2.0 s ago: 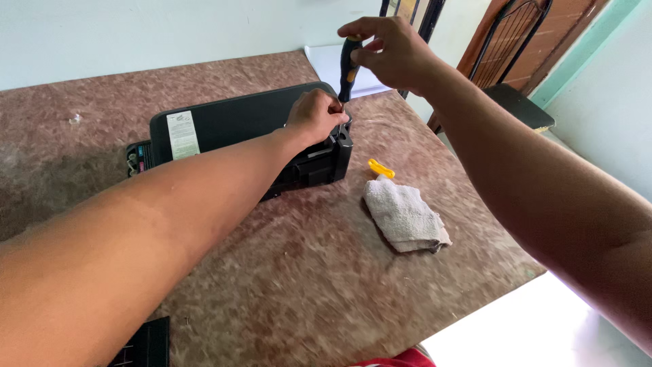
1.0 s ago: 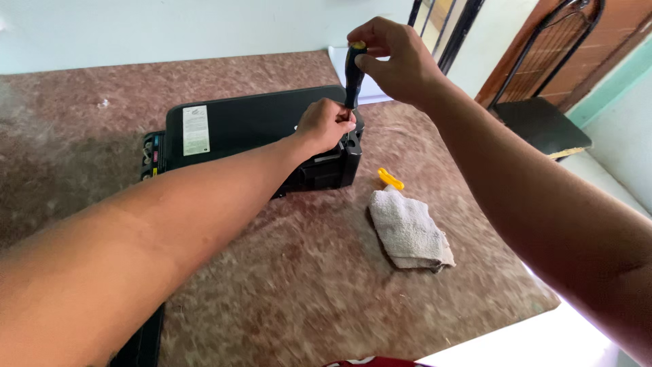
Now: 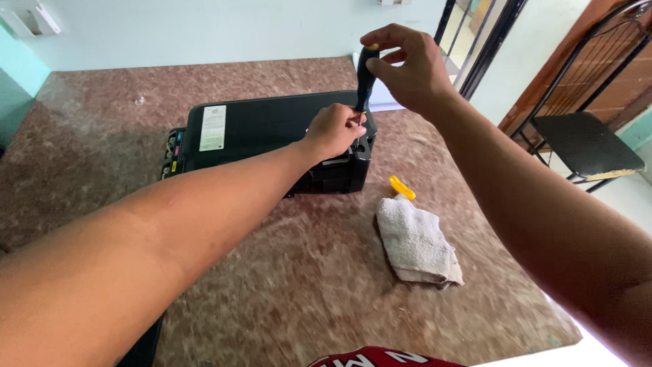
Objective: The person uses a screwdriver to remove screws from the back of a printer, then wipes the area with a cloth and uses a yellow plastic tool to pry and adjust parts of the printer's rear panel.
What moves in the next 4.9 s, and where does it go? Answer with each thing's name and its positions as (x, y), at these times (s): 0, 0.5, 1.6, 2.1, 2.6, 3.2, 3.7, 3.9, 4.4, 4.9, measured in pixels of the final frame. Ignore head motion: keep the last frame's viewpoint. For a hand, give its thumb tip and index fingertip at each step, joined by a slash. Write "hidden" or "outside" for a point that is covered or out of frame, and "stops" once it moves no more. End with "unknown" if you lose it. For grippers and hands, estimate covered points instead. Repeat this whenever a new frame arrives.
blue and yellow screwdriver: (364, 92) (365, 92) (365, 90) (364, 91) (364, 93) (364, 93) (361, 87) (363, 84) (361, 68) (328, 68)
left hand: (364, 130)/(359, 129) (365, 130)/(359, 130) (367, 126)/(361, 127) (365, 128)/(356, 129) (365, 128)/(356, 128) (363, 131)/(354, 128) (365, 124)/(355, 122) (365, 123)/(355, 123) (345, 145)/(340, 131) (317, 145)/(314, 139)
right hand: (371, 64)/(368, 42) (368, 60)/(378, 41) (369, 65)/(374, 41) (363, 66)/(367, 44) (356, 69)/(363, 42) (355, 71)/(363, 47) (357, 63)/(370, 34) (360, 57)/(369, 33) (364, 32)/(373, 12) (327, 31)/(337, 9)

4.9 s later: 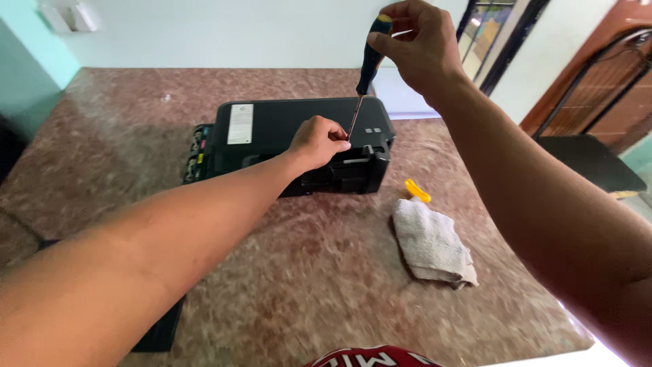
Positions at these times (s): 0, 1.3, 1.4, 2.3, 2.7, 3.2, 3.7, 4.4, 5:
blue and yellow screwdriver: (368, 73) (315, 112) (319, 111) (464, 150) (473, 195) (462, 212) (462, 214) (455, 197) (455, 197)
left hand: (349, 145)/(345, 139) (212, 280)/(198, 280) (212, 280)/(198, 279) (299, 167)/(292, 169) (263, 153)/(256, 143) (253, 159)/(234, 146) (255, 157)/(234, 144) (247, 153)/(219, 138) (265, 168)/(217, 148)
right hand: (374, 38)/(383, 20) (317, 79)/(325, 62) (322, 78)/(330, 63) (455, 112)/(457, 109) (452, 164)/(457, 162) (441, 187)/(451, 180) (439, 189)/(455, 179) (428, 163)/(438, 160) (368, 155)/(385, 146)

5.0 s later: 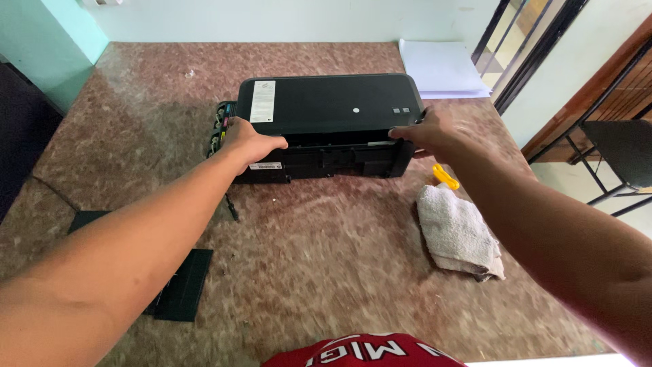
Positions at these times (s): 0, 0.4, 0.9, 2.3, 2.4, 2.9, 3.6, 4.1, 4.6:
left hand: (284, 145)/(236, 124) (284, 145)/(233, 122) (284, 138)/(236, 126) (284, 114)/(241, 86) (282, 104)/(242, 75) (281, 97)/(255, 82) (285, 122)/(254, 110) (287, 109)/(285, 123) (295, 129)/(284, 140)
right hand: (391, 133)/(408, 124) (391, 135)/(410, 130) (391, 139)/(415, 127) (363, 108)/(364, 131) (354, 115)/(361, 136) (344, 127)/(354, 139) (366, 115)/(369, 122) (358, 126)/(363, 138) (367, 123)/(367, 129)

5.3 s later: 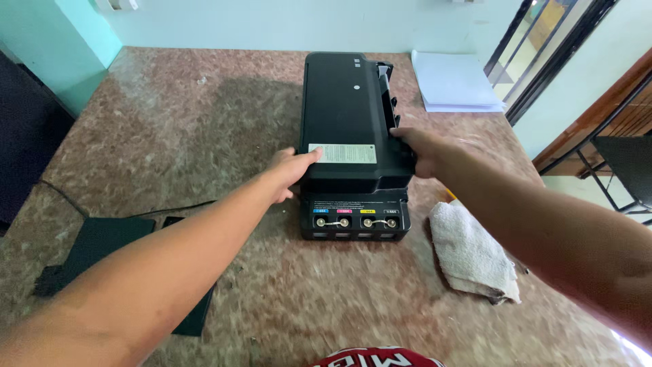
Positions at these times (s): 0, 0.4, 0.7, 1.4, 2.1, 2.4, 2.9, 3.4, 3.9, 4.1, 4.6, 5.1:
light grey cloth: (473, 252) (473, 252) (473, 252) (473, 252) (473, 252) (473, 252) (468, 265) (413, 248) (421, 240) (410, 233) (399, 228) (457, 263)
left hand: (319, 151)/(298, 153) (319, 142)/(295, 137) (317, 142)/(295, 137) (318, 145)/(294, 138) (310, 134)/(311, 150) (313, 134)/(309, 149) (311, 134)/(297, 151) stops
right hand: (390, 130)/(382, 141) (391, 148)/(387, 161) (393, 146)/(382, 160) (394, 149)/(386, 164) (400, 156)/(391, 170) (404, 157)/(392, 170) (437, 242)/(444, 227) (401, 216)/(404, 201) (412, 203)/(413, 196) (394, 199)/(390, 187) (380, 202)/(375, 184) (449, 233)/(443, 225)

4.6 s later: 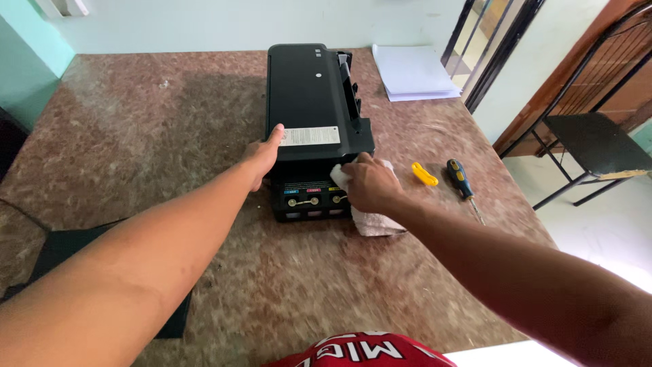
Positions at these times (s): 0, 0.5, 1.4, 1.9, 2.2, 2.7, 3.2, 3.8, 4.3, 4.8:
blue and yellow screwdriver: (464, 188) (464, 188) (464, 188) (464, 188) (464, 188) (468, 189) (470, 154) (444, 170) (444, 197) (433, 244)
light grey cloth: (373, 204) (432, 235) (446, 231) stops
yellow plastic tool: (425, 174) (425, 174) (425, 174) (418, 173) (409, 171) (415, 175) stops
left hand: (282, 126)/(277, 145) (282, 126)/(273, 146) (281, 126)/(273, 146) (281, 126)/(272, 146) (281, 126)/(272, 146) (283, 128)/(274, 146) (304, 153)/(288, 169) (306, 155)/(275, 168) (330, 180)/(313, 147) (379, 198)/(377, 208)
right hand: (352, 182)/(347, 166) (420, 207)/(415, 201) (430, 169)/(441, 168) (417, 178)/(423, 175) (408, 174)/(417, 174) (456, 190)/(470, 191) (462, 146)/(470, 156) (445, 150)/(436, 149) (444, 182)/(431, 178) (416, 228)/(405, 233)

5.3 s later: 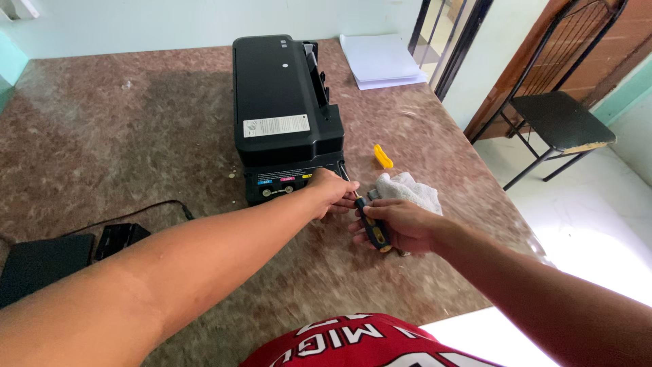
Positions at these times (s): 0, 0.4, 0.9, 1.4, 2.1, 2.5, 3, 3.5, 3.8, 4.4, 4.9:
blue and yellow screwdriver: (366, 214) (363, 216) (359, 217) (357, 218) (355, 218) (357, 218) (356, 217) (354, 218) stops
left hand: (357, 183)/(355, 191) (356, 185)/(355, 193) (353, 182)/(355, 191) (352, 183)/(353, 192) (349, 184)/(352, 193) (351, 184)/(353, 192) (353, 186)/(351, 193) (350, 186)/(349, 192) (350, 186)/(350, 193) (353, 187)/(348, 192) (324, 150)/(319, 136)
right hand: (370, 204)/(357, 212) (367, 207)/(355, 214) (368, 206)/(350, 215) (365, 207)/(346, 215) (364, 206)/(343, 212) (365, 208)/(344, 214) (362, 209)/(348, 213) (362, 214)/(347, 222) stops

